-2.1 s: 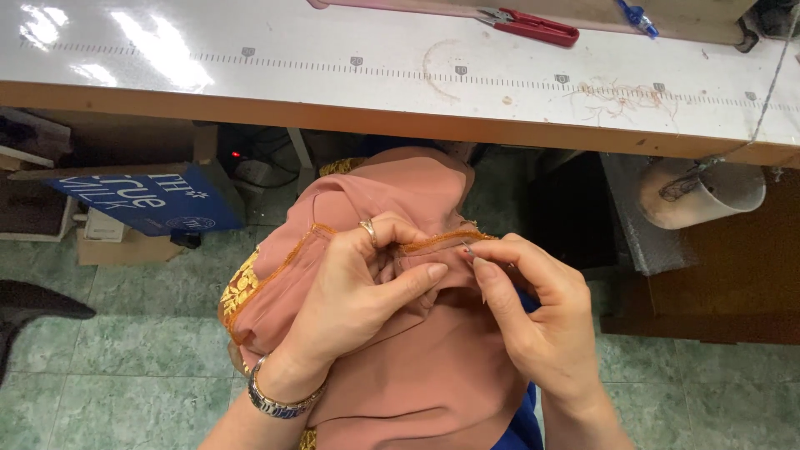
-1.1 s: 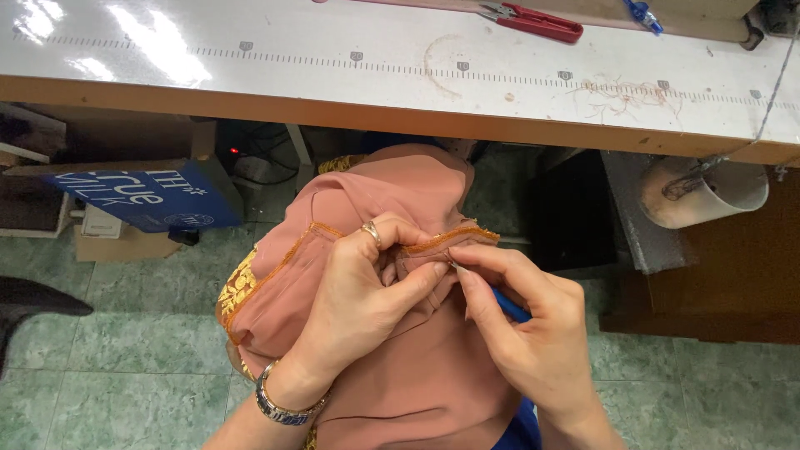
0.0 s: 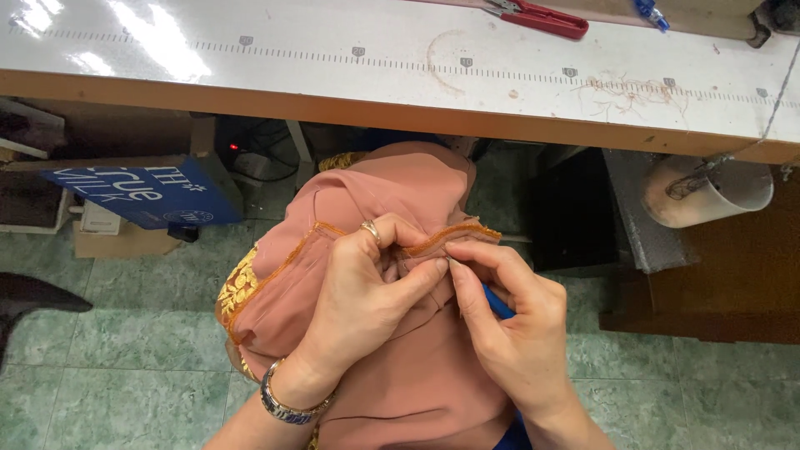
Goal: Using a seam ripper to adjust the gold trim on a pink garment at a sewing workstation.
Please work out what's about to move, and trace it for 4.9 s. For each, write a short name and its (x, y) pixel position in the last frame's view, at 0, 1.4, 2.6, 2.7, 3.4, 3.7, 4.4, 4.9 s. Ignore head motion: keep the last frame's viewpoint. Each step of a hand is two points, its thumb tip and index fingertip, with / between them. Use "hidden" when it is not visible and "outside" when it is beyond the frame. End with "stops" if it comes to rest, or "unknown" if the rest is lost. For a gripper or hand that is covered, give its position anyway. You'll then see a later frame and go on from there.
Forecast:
pink garment with gold trim: (392, 315) (393, 315) (398, 312) (398, 311) (400, 313) (402, 317) (412, 327) (409, 321)
blue seam ripper: (495, 299) (510, 288) (515, 251) (522, 252) (503, 286) (513, 281) (507, 288) (560, 272)
left hand: (440, 262)/(434, 258) (432, 247)/(435, 252) (435, 253)/(434, 260) (435, 252)/(435, 259) (407, 254)/(403, 232) (412, 268)/(391, 280) (454, 252)/(455, 261) (438, 245)/(440, 253)
right hand: (458, 270)/(450, 251) (477, 265)/(465, 249) (487, 244)/(495, 254) (495, 240)/(503, 250) (467, 271)/(456, 281) (478, 264)/(456, 270) (474, 283)/(470, 289) (518, 253)/(508, 250)

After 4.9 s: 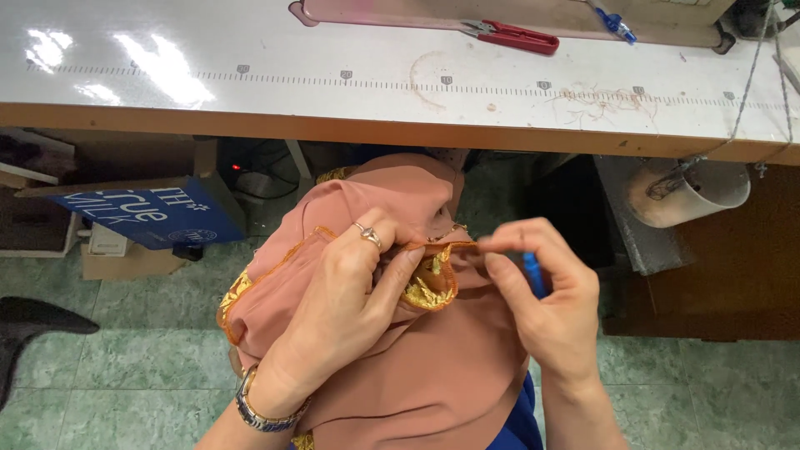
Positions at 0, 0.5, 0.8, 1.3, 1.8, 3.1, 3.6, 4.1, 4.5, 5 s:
blue seam ripper: (531, 269) (511, 255) (489, 285) (503, 270) (479, 260) (488, 309) (474, 298) (480, 289) (485, 283) (491, 276)
left hand: (416, 247)/(418, 255) (422, 257)/(431, 258) (416, 256)/(434, 251) (435, 259)/(423, 270) (420, 251)/(422, 267) (420, 253)/(430, 260) (425, 261)/(433, 262) (420, 252)/(431, 266) (424, 257)/(433, 263) (418, 251)/(424, 253)
right hand: (492, 253)/(484, 251) (469, 245)/(472, 232) (442, 285)/(453, 288) (464, 268)/(467, 263) (443, 256)/(457, 251) (453, 276)/(444, 253) (452, 272)/(447, 262) (451, 274)/(445, 262) (446, 264)/(451, 269) (452, 269)/(461, 270)

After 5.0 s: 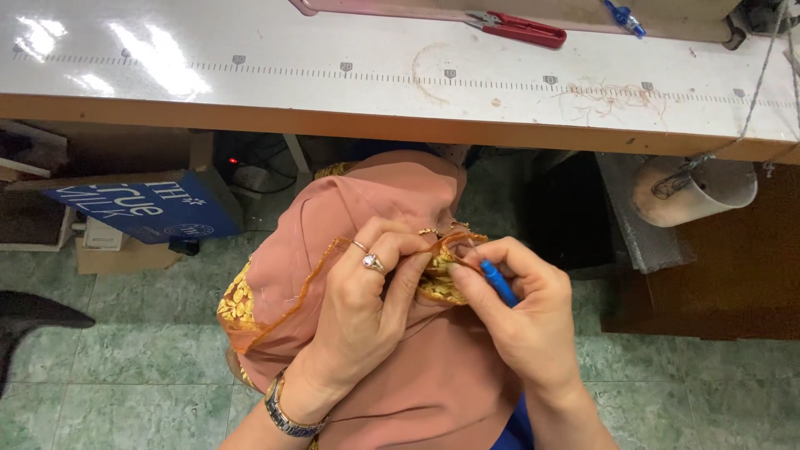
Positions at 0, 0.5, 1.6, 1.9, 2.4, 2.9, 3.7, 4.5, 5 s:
pink garment with gold trim: (400, 330) (389, 314) (396, 323) (393, 315) (386, 319) (383, 315) stops
blue seam ripper: (495, 278) hidden (542, 229) (533, 216) (477, 242) (577, 177) (496, 293) (496, 260) (482, 263)
left hand: (422, 253)/(428, 254) (455, 337)/(413, 237) (459, 273)/(479, 210) (431, 256)/(393, 259) (422, 257)/(433, 252) (413, 258)/(411, 256) (412, 238)/(424, 258) (414, 245)/(427, 255) (414, 249)/(436, 248)
right hand: (455, 270)/(465, 271) (502, 247)/(487, 257) (504, 223)/(499, 239) (492, 213)/(485, 207) (426, 238)/(442, 241) (533, 169)/(544, 171) (455, 266)/(437, 232) (468, 246)/(466, 234) (436, 255)/(436, 247)

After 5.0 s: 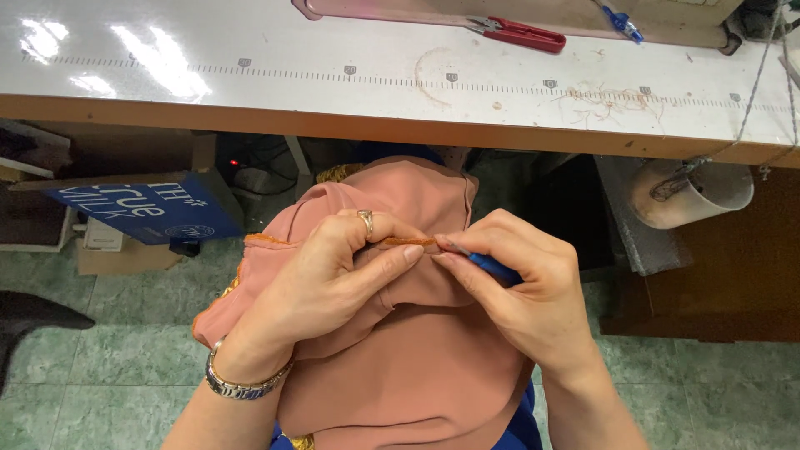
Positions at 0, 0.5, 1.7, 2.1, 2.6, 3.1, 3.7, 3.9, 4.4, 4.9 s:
pink garment with gold trim: (385, 312) (386, 313) (405, 310) (390, 316) (375, 294) (378, 307) (371, 307) stops
blue seam ripper: (485, 262) (466, 257) (602, 47) (486, 207) (505, 148) (511, 225) (466, 258) (457, 284) (455, 286) (457, 275)
left hand: (418, 249)/(439, 248) (408, 254)/(424, 256) (329, 211)/(334, 210) (313, 208)/(342, 211) (212, 148)/(245, 142) (325, 216)/(331, 220) (365, 251)/(367, 268) (375, 248)/(369, 263) stops
right hand: (439, 255)/(440, 247) (445, 250)/(449, 255) (575, 75)/(580, 70) (439, 222)/(421, 208) (469, 162)/(460, 155) (493, 214)/(475, 190) (436, 231)/(406, 212) (412, 269)/(395, 233) (406, 268)/(387, 236) (416, 249)/(391, 232)

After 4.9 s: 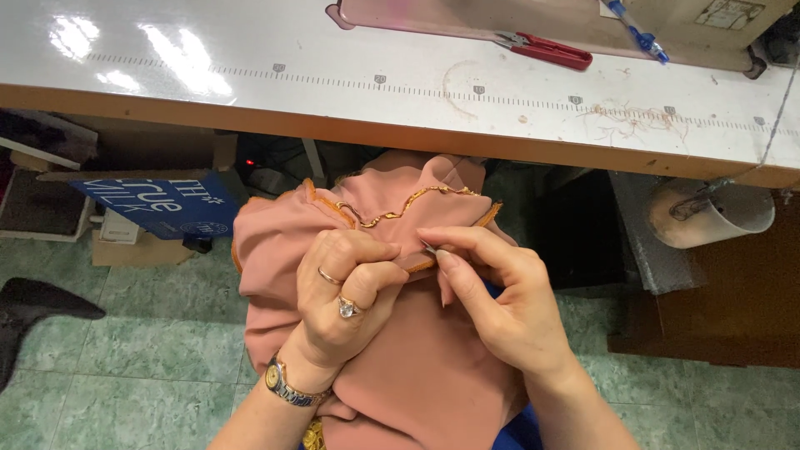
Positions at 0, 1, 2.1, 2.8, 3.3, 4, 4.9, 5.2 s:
blue seam ripper: (485, 284) (491, 292) (485, 260) (456, 245) (621, 103) (498, 243) (493, 280) (490, 294)
left hand: (402, 255)/(395, 273) (403, 252)/(395, 270) (391, 256)/(392, 276) (383, 262)/(389, 277) (375, 240)/(369, 260) (380, 242)/(386, 247) (398, 231)/(377, 276) (401, 234)/(381, 276)
right hand: (445, 256)/(420, 239) (445, 266)/(422, 242) (429, 274)/(436, 243) (430, 235)/(429, 232) (589, 100)/(593, 95) (463, 238)/(456, 224) (493, 238)/(466, 222) (443, 275)/(427, 245)

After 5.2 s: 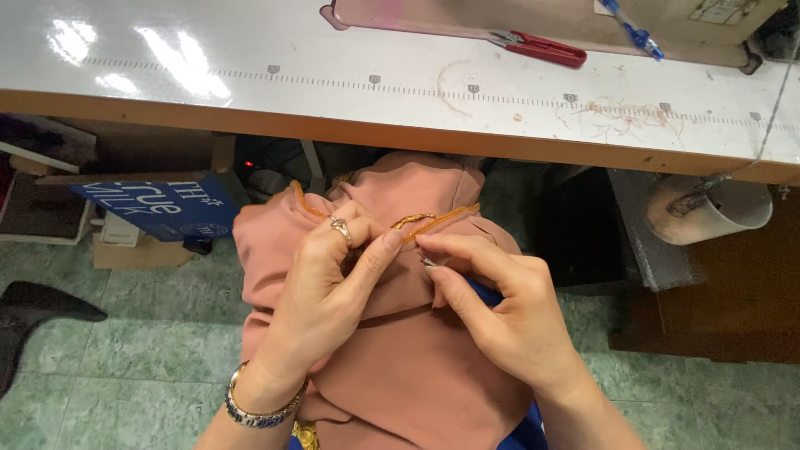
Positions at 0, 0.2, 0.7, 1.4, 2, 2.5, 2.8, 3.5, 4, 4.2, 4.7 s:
blue seam ripper: (482, 291) (478, 292) (475, 294) (485, 296) (466, 255) (485, 258) (510, 253) (640, 106) (673, 102) (678, 122) (675, 136)
left hand: (394, 232)/(374, 274) (394, 234)/(378, 276) (390, 235)/(374, 277) (390, 237)/(378, 278) (393, 240)/(378, 277) (399, 242)/(383, 280) (396, 242)/(376, 280) (386, 245)/(388, 279) (414, 264)/(409, 264) stops
right hand: (435, 272)/(419, 243) (432, 275)/(416, 246) (431, 272)/(417, 245) (439, 267)/(423, 245) (438, 252)/(442, 250) (427, 270)/(425, 225) (458, 254)/(469, 250) (591, 109)/(595, 107) (625, 109)/(633, 111) (640, 115)/(643, 113) (651, 133)/(644, 133)

